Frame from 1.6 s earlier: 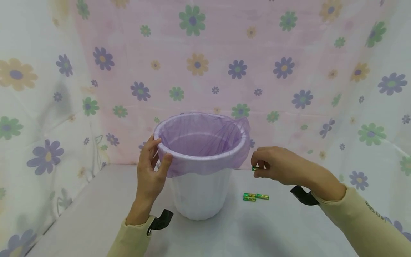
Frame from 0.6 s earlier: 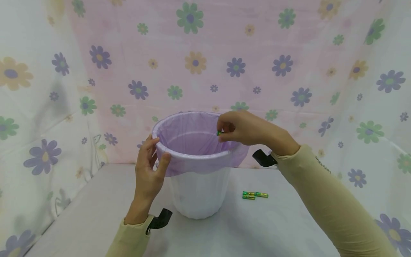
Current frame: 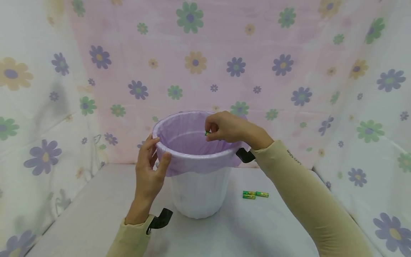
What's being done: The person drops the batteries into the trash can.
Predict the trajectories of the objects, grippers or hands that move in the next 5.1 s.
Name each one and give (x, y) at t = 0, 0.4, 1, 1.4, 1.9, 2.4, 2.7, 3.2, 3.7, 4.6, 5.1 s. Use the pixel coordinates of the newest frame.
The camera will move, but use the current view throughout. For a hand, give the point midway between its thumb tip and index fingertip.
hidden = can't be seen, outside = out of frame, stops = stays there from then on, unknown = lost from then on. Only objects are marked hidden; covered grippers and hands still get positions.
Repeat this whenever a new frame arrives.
right hand: (204, 138) (202, 140) (201, 140) (202, 140) (217, 132) (243, 137) (249, 146) (249, 168) (243, 188) (241, 200) (240, 203)

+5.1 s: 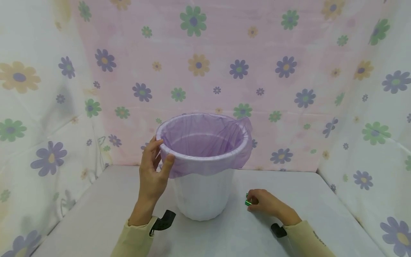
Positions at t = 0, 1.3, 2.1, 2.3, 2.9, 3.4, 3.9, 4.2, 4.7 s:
green and gold battery: (249, 204) (254, 196) (260, 152) (254, 144) (223, 133) (214, 135) (211, 136) (210, 134) hidden
right hand: (243, 205) (248, 198) (255, 156) (249, 147) (218, 137) (209, 138) (206, 140) stops

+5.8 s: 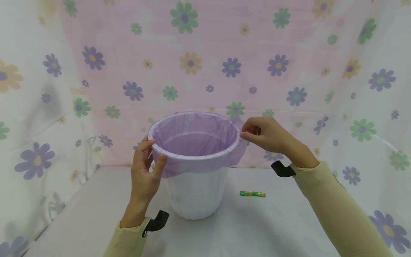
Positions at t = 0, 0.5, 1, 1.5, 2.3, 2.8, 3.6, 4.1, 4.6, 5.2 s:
green and gold battery: (259, 194) (259, 194) (259, 194) (259, 194) (259, 194) (256, 201) (258, 193) (259, 175) (253, 148) (224, 132)
right hand: (238, 135) (251, 155) (250, 177) (251, 192) (250, 198) (252, 203) (254, 195) (254, 177) (248, 150) (220, 135)

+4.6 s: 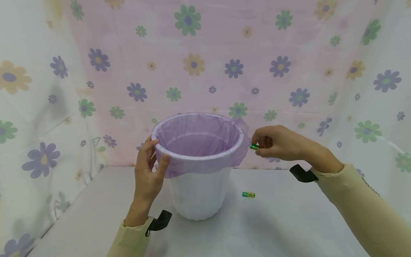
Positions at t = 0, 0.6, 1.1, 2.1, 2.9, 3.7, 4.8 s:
green and gold battery: (255, 147) (226, 132) (208, 135) hidden hidden hidden hidden
right hand: (251, 150) (222, 136) (206, 138) (199, 139) (202, 139) (242, 142) (244, 184)

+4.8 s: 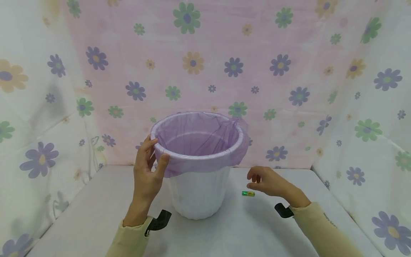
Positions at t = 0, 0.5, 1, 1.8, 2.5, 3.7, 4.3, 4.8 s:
green and gold battery: (249, 193) (249, 193) (249, 193) (246, 197) (249, 181) (229, 133) (198, 142) (188, 154)
left hand: (159, 149) (158, 149) (158, 148) (159, 149) (159, 149) (157, 149) (153, 152) (149, 156)
right hand: (243, 184) (242, 193) (240, 195) (241, 199) (244, 185) (227, 137) (199, 142) (193, 149)

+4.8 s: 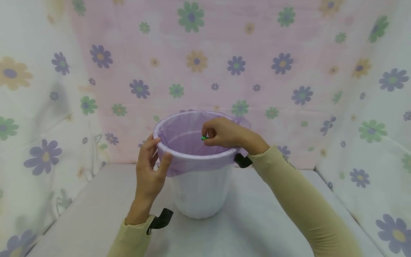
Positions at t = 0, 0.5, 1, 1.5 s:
right hand: (200, 142) (201, 141) (205, 134) (232, 134)

